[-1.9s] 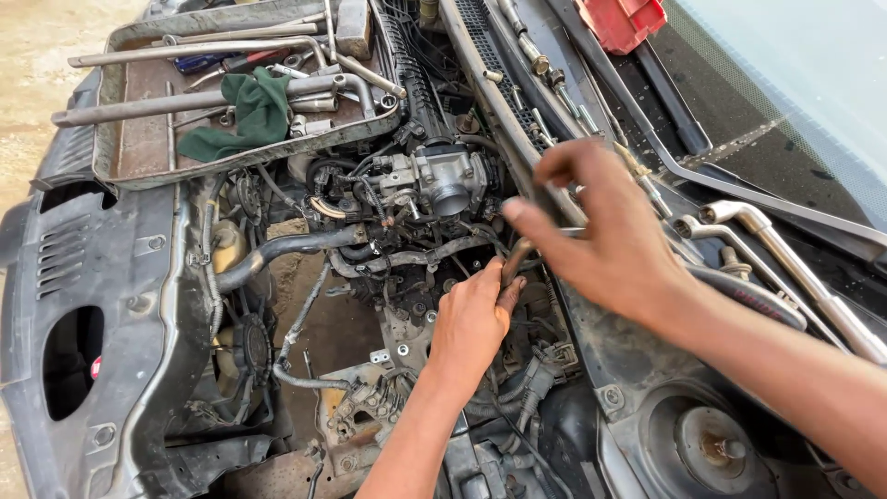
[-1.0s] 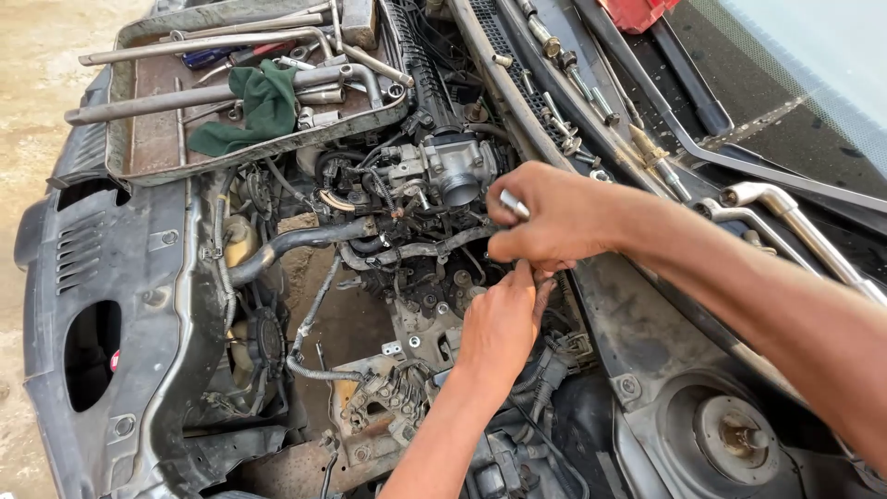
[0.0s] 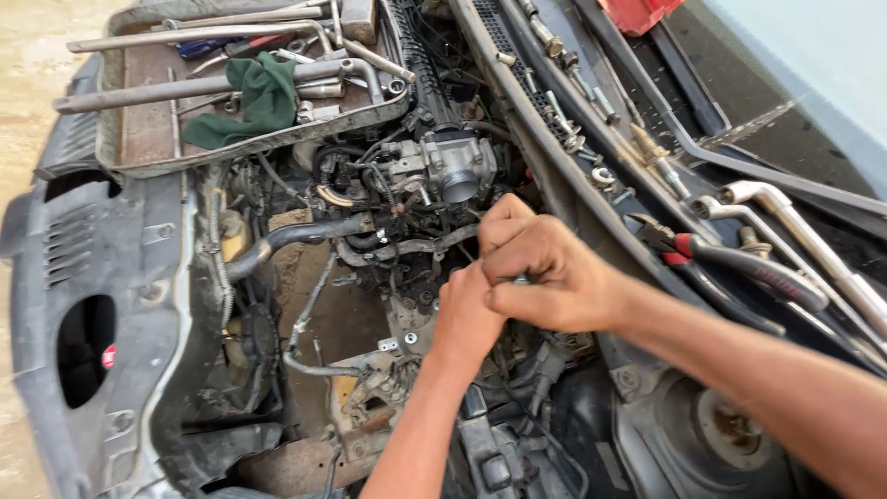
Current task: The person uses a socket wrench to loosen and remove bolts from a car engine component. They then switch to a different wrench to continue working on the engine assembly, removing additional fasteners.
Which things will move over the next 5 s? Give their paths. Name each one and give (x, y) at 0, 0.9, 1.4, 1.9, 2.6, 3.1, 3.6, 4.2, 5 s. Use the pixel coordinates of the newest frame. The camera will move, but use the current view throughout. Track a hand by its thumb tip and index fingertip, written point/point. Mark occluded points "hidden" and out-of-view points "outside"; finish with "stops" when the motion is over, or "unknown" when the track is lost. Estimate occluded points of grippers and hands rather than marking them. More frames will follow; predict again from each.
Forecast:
long L-shaped socket wrench: hidden hidden (503, 244) (515, 268) (531, 288) (523, 267) (514, 246) (493, 289) (524, 262)
left hand: (502, 280)/(503, 287) (495, 288)/(507, 267) (514, 261)/(503, 270) (535, 290)/(519, 308) (535, 286)/(525, 276) (518, 277)/(505, 267) (524, 266)/(509, 270) (520, 286)/(509, 303) (513, 266)/(506, 259)
right hand: (482, 301)/(527, 308) (509, 243)/(518, 228) (545, 202)/(547, 197) (491, 281)/(515, 247) (532, 336)/(553, 340) (465, 270)/(503, 236) (556, 134)/(559, 158) (466, 291)/(504, 284) (496, 234)/(536, 242)

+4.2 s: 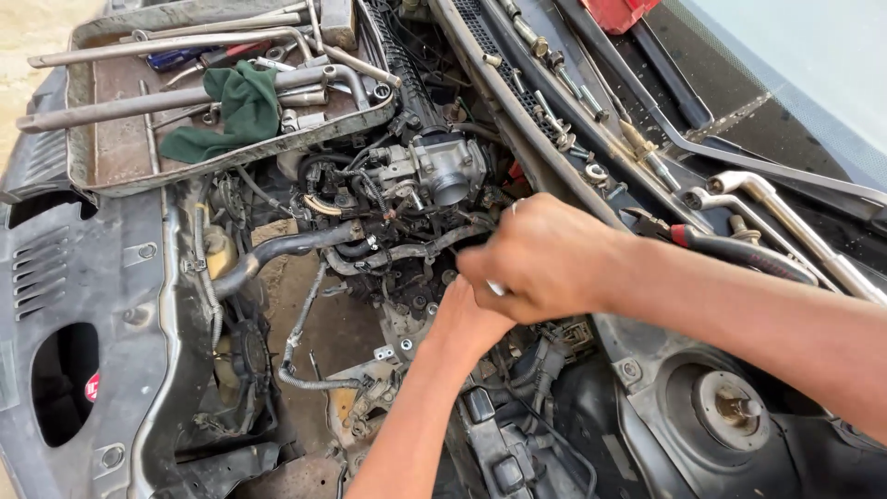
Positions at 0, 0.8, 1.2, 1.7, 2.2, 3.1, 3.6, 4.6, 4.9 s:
long L-shaped socket wrench: (496, 286) (526, 256) (542, 241) hidden hidden (570, 269) (554, 270) (526, 271) (503, 274)
left hand: (521, 282)/(510, 299) (512, 262)/(504, 255) (544, 264)/(533, 270) (578, 249)/(566, 239) (536, 271)/(525, 255) (556, 282)/(547, 253) (523, 275)/(511, 258) (520, 279)/(517, 282) (517, 277)/(501, 275)
right hand: (473, 289)/(510, 279) (499, 230)/(539, 235) (531, 189)/(570, 193) (434, 297)/(455, 286) (513, 243)/(535, 222) (431, 259)/(481, 282) (523, 283)/(531, 300) (517, 257)/(573, 291) (493, 259)/(553, 246)

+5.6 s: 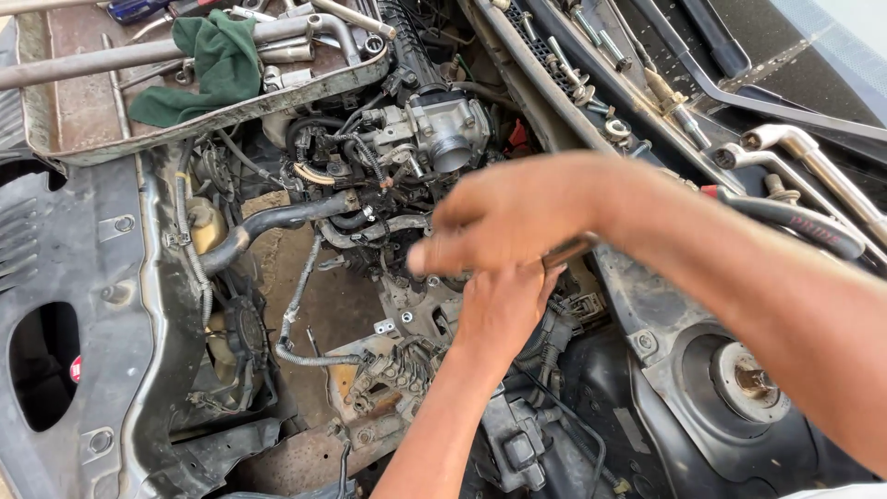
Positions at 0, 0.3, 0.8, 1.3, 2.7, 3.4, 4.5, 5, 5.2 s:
long L-shaped socket wrench: (561, 254) (556, 227) (552, 243) hidden hidden hidden (537, 230) (532, 236) (562, 243)
left hand: (554, 268)/(541, 266) (537, 257)/(525, 255) (554, 252)/(537, 269) (535, 264)/(532, 254) (552, 262)/(540, 257) (542, 276)/(539, 270) (543, 246)/(525, 238) (536, 253)/(528, 256) (563, 262)/(553, 242)
right hand: (407, 270)/(432, 260) (522, 300)/(498, 241) (517, 76)/(519, 120) (506, 292)/(509, 249) (410, 222)/(506, 250) (472, 271)/(524, 278) (622, 180)/(573, 175) (627, 247)/(598, 220) (616, 123)/(559, 176)

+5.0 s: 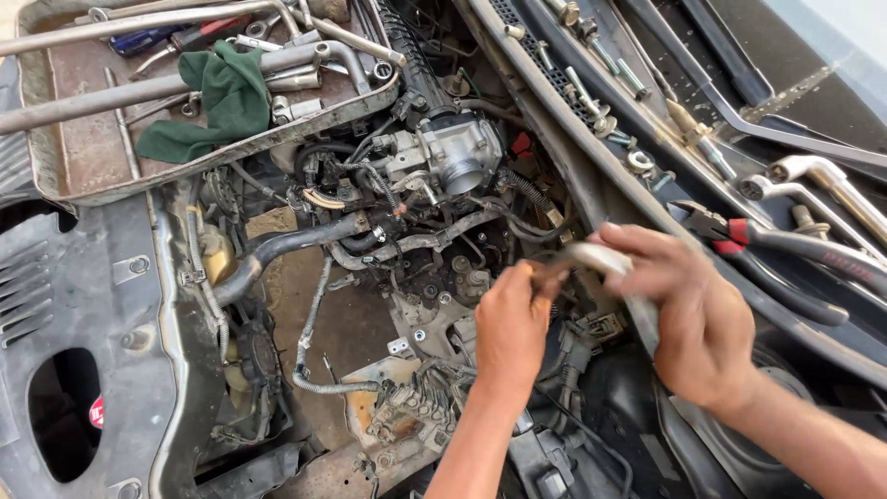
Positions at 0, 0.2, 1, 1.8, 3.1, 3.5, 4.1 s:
long L-shaped socket wrench: (553, 270) (578, 276) (565, 307) (607, 261) (711, 130) (704, 132) (704, 96)
left hand: (555, 281)/(546, 284) (583, 291)/(571, 269) (548, 301)/(555, 319) (559, 285)/(542, 271) (599, 45)/(662, 15) (603, 45)/(641, 47) (627, 120)/(658, 67)
right hand: (664, 300)/(628, 265) (641, 166)/(582, 216) (570, 293)/(607, 278) outside/(883, 251) outside unknown

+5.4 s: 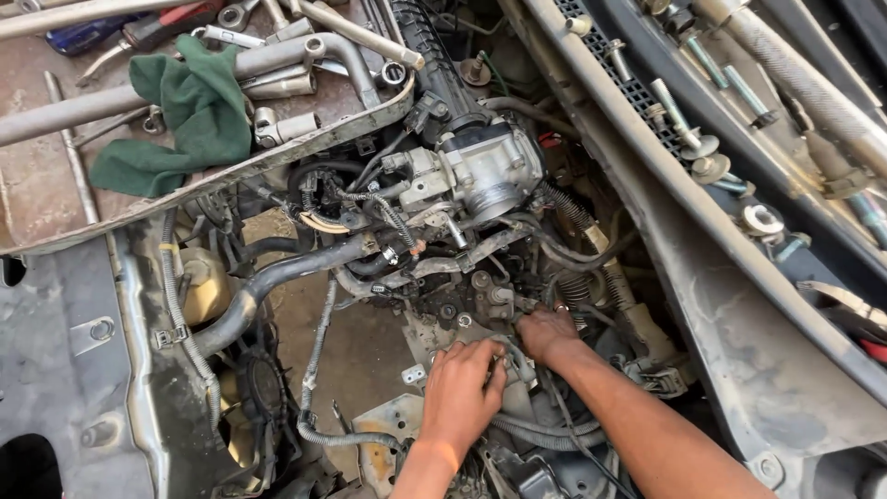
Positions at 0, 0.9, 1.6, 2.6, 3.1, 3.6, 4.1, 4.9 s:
large steel bolt: hidden hidden (497, 331) (529, 331) (534, 326) outside (838, 188) (838, 188)
left hand: (498, 367)/(500, 358) (498, 368)/(494, 362) (465, 322)/(461, 310) (497, 320)/(504, 308) (488, 325)/(514, 310) (511, 353)/(520, 351) (476, 358)/(475, 350) (462, 387)/(459, 381)
right hand: (530, 335)/(523, 335) (529, 339)/(527, 347) (521, 350)/(523, 365) (533, 350)/(533, 326) (535, 369)/(549, 350) (851, 228)/outside (695, 347)/(676, 361) (512, 367)/(510, 359)

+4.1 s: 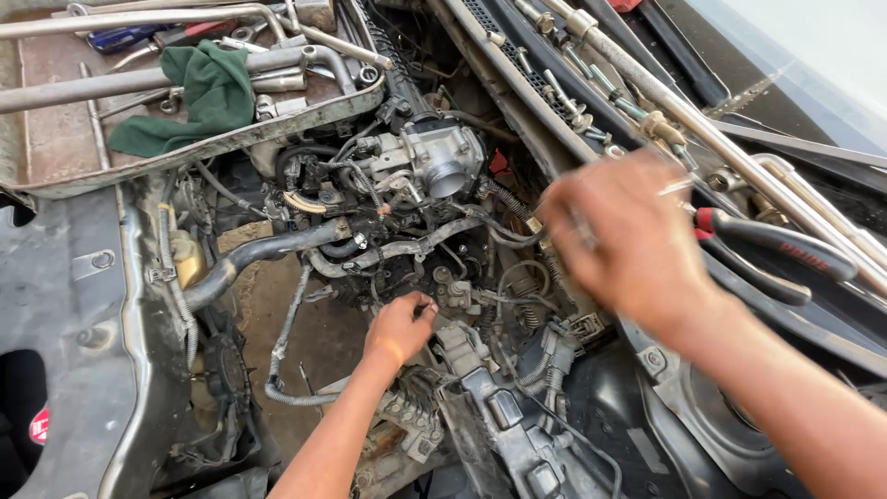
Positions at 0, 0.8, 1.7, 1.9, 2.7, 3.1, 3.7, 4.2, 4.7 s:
short L-shaped socket wrench: (829, 215) (829, 215) (829, 215) (829, 215) (833, 178) outside outside outside outside
offset ring wrench: (865, 214) (865, 214) (865, 214) (865, 214) (865, 214) (865, 214) outside outside outside
left hand: (433, 307)/(433, 308) (423, 354)/(421, 356) (427, 351)/(412, 357) (428, 320)/(430, 328) (782, 151)/(739, 159) (791, 168)/(762, 162) (815, 220)/(834, 216) (813, 205)/(819, 190) outside
right hand: (567, 203)/(555, 212) (468, 334)/(466, 331) (806, 188)/(808, 163) (801, 209)/(801, 196) (839, 192)/(857, 207) (882, 187)/outside outside outside outside

